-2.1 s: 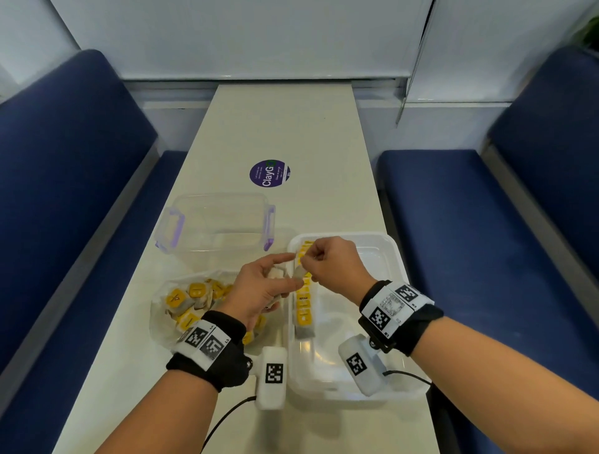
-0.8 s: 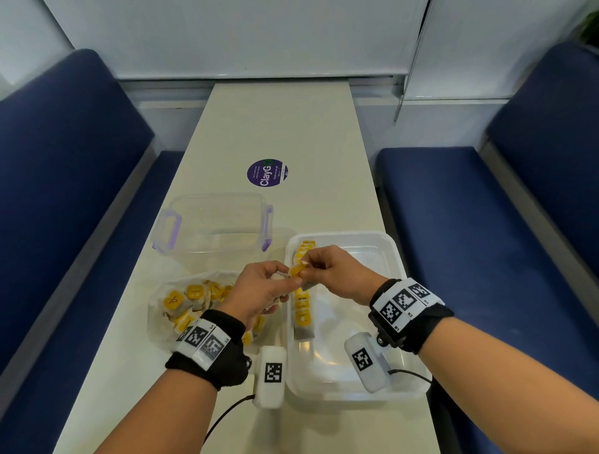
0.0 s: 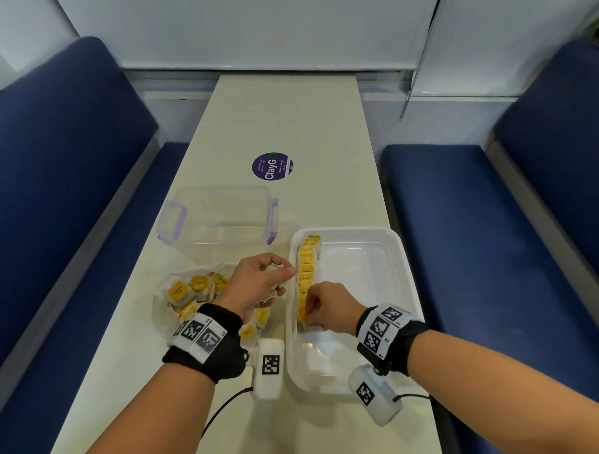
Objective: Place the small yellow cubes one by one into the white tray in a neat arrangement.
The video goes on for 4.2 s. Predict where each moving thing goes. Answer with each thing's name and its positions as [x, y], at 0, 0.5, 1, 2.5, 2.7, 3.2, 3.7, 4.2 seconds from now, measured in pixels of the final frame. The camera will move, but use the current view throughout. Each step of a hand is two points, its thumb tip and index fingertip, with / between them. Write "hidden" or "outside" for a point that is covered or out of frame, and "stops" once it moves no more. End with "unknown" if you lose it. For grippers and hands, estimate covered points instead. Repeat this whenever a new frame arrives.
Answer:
small yellow cube: hidden hidden hidden [306, 259] [305, 259] [305, 267] [304, 328] [303, 331]
left hand: [296, 268]/[292, 268] [293, 268]/[289, 268] [287, 251]/[289, 261] [310, 265]/[305, 269] [313, 266]/[303, 272] [310, 271]/[298, 279] [295, 268]/[290, 266] [290, 268]/[287, 266]
right hand: [308, 320]/[308, 314] [304, 329]/[313, 320] [301, 332]/[313, 325] [304, 257]/[306, 257] [301, 258]/[305, 254] [307, 264]/[312, 258] [314, 329]/[306, 325] [304, 346]/[313, 331]

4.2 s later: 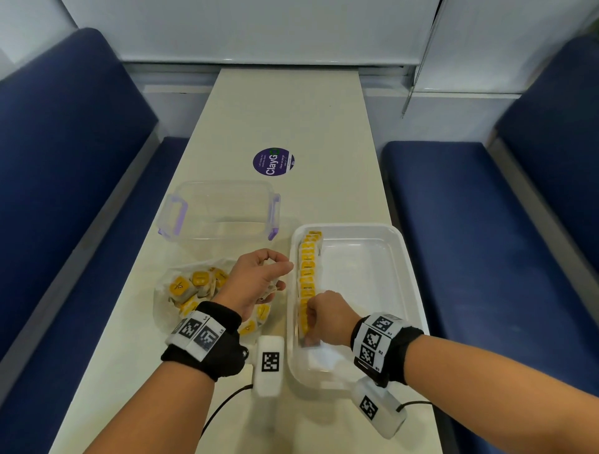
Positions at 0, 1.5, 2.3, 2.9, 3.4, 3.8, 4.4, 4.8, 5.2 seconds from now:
small yellow cube: hidden [308, 245] [307, 250] [315, 262] [311, 256] [308, 259] [307, 270] [307, 333] [307, 335]
left hand: [292, 264]/[288, 262] [297, 252]/[301, 255] [304, 253]/[300, 232] [309, 264]/[303, 273] [306, 262]/[302, 267] [304, 259]/[306, 256] [303, 263]/[301, 265] [295, 261]/[293, 258] [291, 263]/[290, 259]
right hand: [305, 342]/[314, 327] [303, 247]/[312, 245] [303, 251]/[312, 251] [311, 243]/[308, 239] [307, 256]/[306, 245] [302, 261]/[317, 271] [310, 269]/[313, 266] [318, 338]/[312, 329] [314, 350]/[313, 332]

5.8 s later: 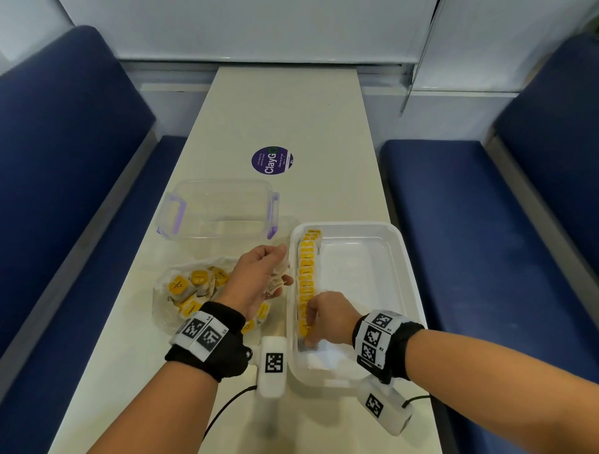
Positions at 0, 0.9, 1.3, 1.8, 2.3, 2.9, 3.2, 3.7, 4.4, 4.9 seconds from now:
small yellow cube: hidden [295, 274] [305, 267] [306, 265] [309, 264] [310, 289] [306, 334] [305, 340] stops
left hand: [285, 246]/[286, 255] [281, 231]/[297, 253] [300, 244]/[300, 243] [305, 266]/[302, 264] [308, 261]/[310, 270] [304, 278]/[301, 282] [293, 266]/[293, 273] [288, 269]/[290, 272] [271, 241]/[283, 255] [282, 229]/[300, 249]
right hand: [306, 343]/[312, 326] [300, 285]/[287, 269] [310, 255]/[302, 258] [307, 264]/[307, 247] [305, 265]/[305, 260] [308, 291]/[310, 283] [315, 343]/[312, 333] [314, 351]/[311, 343] [306, 346]/[313, 335] [296, 270]/[296, 267]

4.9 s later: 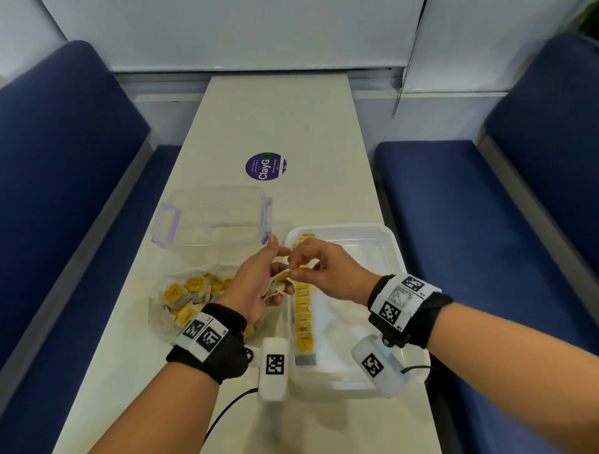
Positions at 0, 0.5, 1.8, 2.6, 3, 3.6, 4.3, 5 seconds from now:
small yellow cube: [283, 275] [309, 262] [303, 261] [325, 245] [324, 242] [325, 241] [323, 240] hidden
small yellow cube: hidden hidden hidden hidden hidden hidden [284, 277] [291, 260]
left hand: [274, 234]/[293, 253] [301, 254]/[300, 253] [303, 256]/[299, 257] [293, 262]/[292, 262] [289, 260]/[289, 260] [294, 265]/[292, 262] [280, 244]/[289, 257] [293, 234]/[296, 240]
right hand: [290, 274]/[289, 271] [315, 253]/[314, 258] [310, 252]/[311, 244] [332, 244]/[326, 241] [331, 250]/[325, 242] [334, 248]/[328, 242] [326, 245]/[323, 238] [291, 263]/[302, 258]

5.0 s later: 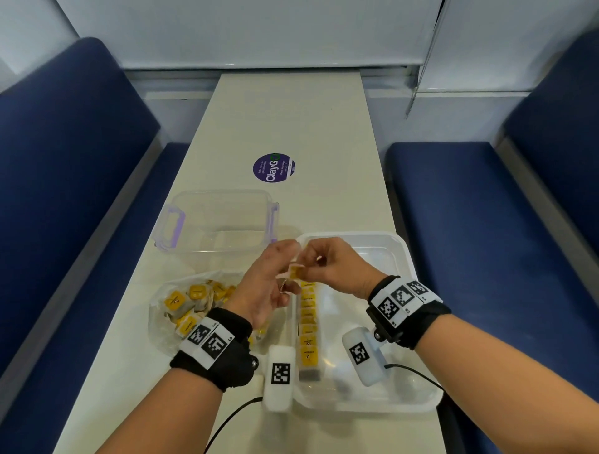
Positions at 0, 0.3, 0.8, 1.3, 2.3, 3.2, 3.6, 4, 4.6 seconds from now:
small yellow cube: [297, 272] [313, 268] [307, 278] [334, 249] [330, 252] stops
handful of small yellow cubes: hidden hidden hidden hidden hidden [191, 320] [186, 317] [187, 318] [185, 284]
left hand: [300, 245]/[303, 250] [304, 271]/[306, 268] [307, 265]/[311, 269] [301, 268]/[304, 267] [305, 285]/[290, 269] [173, 318]/[156, 298] [167, 312]/[166, 310] [171, 303]/[176, 303] [160, 253]/[173, 262]
right hand: [297, 274]/[308, 270] [309, 270]/[307, 258] [309, 280]/[312, 272] [337, 250]/[346, 247] [322, 263]/[333, 254] [193, 338]/[196, 301] [181, 337]/[182, 299] [190, 338]/[188, 320] [179, 310]/[185, 301]

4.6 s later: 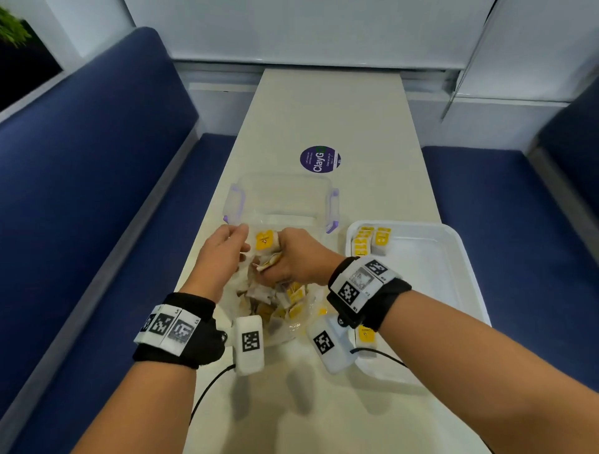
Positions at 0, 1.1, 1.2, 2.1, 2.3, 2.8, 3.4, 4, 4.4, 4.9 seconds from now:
small yellow cube: hidden hidden hidden hidden hidden hidden [370, 234] [388, 254] [395, 244] [388, 251]
handful of small yellow cubes: [266, 253] [252, 253] [250, 251] [297, 275] [305, 277] [323, 293] [355, 264] [363, 262] [368, 267] [367, 262]
left hand: [243, 223]/[250, 233] [258, 239]/[259, 235] [252, 238]/[255, 230] [301, 280]/[304, 267] [313, 283]/[312, 273] [327, 295]/[336, 282] [377, 244]/[363, 246] [390, 254]/[383, 245] [393, 258]/[386, 256] [389, 257]/[381, 250]
right hand: [260, 276]/[264, 268] [255, 259]/[260, 219] [276, 254]/[268, 219] [284, 233]/[260, 202] [290, 247]/[273, 216] [324, 269]/[297, 267] [370, 242]/[370, 220] [387, 253]/[392, 255] [389, 245]/[403, 243] [387, 250]/[389, 247]

